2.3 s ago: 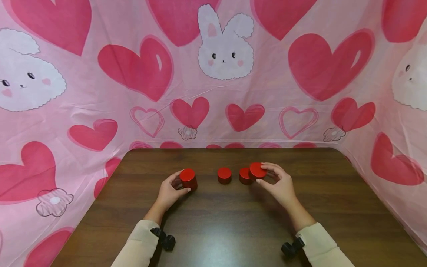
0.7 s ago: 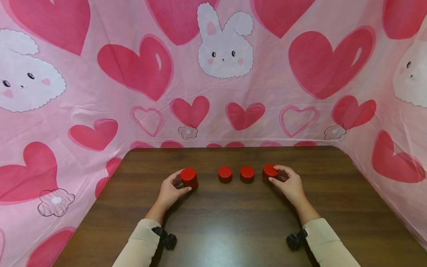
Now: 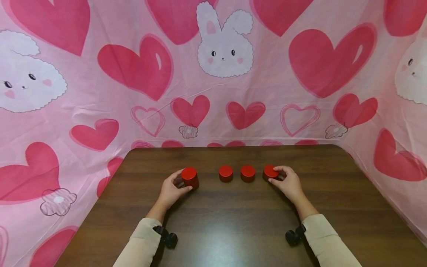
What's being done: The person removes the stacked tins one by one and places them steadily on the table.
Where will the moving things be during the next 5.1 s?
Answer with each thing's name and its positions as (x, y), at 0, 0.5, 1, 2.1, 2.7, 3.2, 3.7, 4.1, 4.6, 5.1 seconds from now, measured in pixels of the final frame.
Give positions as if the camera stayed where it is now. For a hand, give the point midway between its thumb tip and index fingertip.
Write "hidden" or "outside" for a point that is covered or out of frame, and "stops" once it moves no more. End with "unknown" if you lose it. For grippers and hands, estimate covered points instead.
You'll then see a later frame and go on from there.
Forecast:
right hand: (274, 176) (275, 176) (274, 173) (257, 171) (241, 171) (227, 171) (207, 176) (199, 178) (192, 176) (190, 177)

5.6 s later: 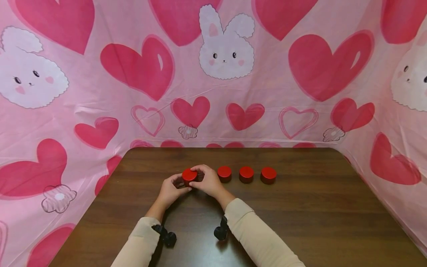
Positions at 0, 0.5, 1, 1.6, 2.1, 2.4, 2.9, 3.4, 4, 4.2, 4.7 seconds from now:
red round tin: (189, 176) (192, 174) (195, 174) (202, 175) (206, 175) (210, 175) (220, 174) (227, 175) (236, 174) (239, 174) (248, 173)
right hand: (189, 178) (192, 177) (194, 176) (202, 178) (206, 178) (210, 178) (220, 177) (227, 178) (237, 177) (240, 177) (249, 176)

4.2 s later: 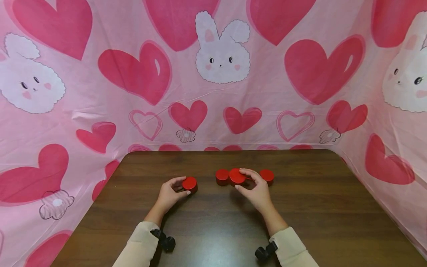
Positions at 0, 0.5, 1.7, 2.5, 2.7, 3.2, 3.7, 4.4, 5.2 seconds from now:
red round tin: (237, 177) (246, 175) (267, 175) (279, 177) (282, 177) (286, 177) stops
right hand: (238, 180) (247, 178) (269, 179) (282, 180) (284, 180) (288, 180) (290, 180) stops

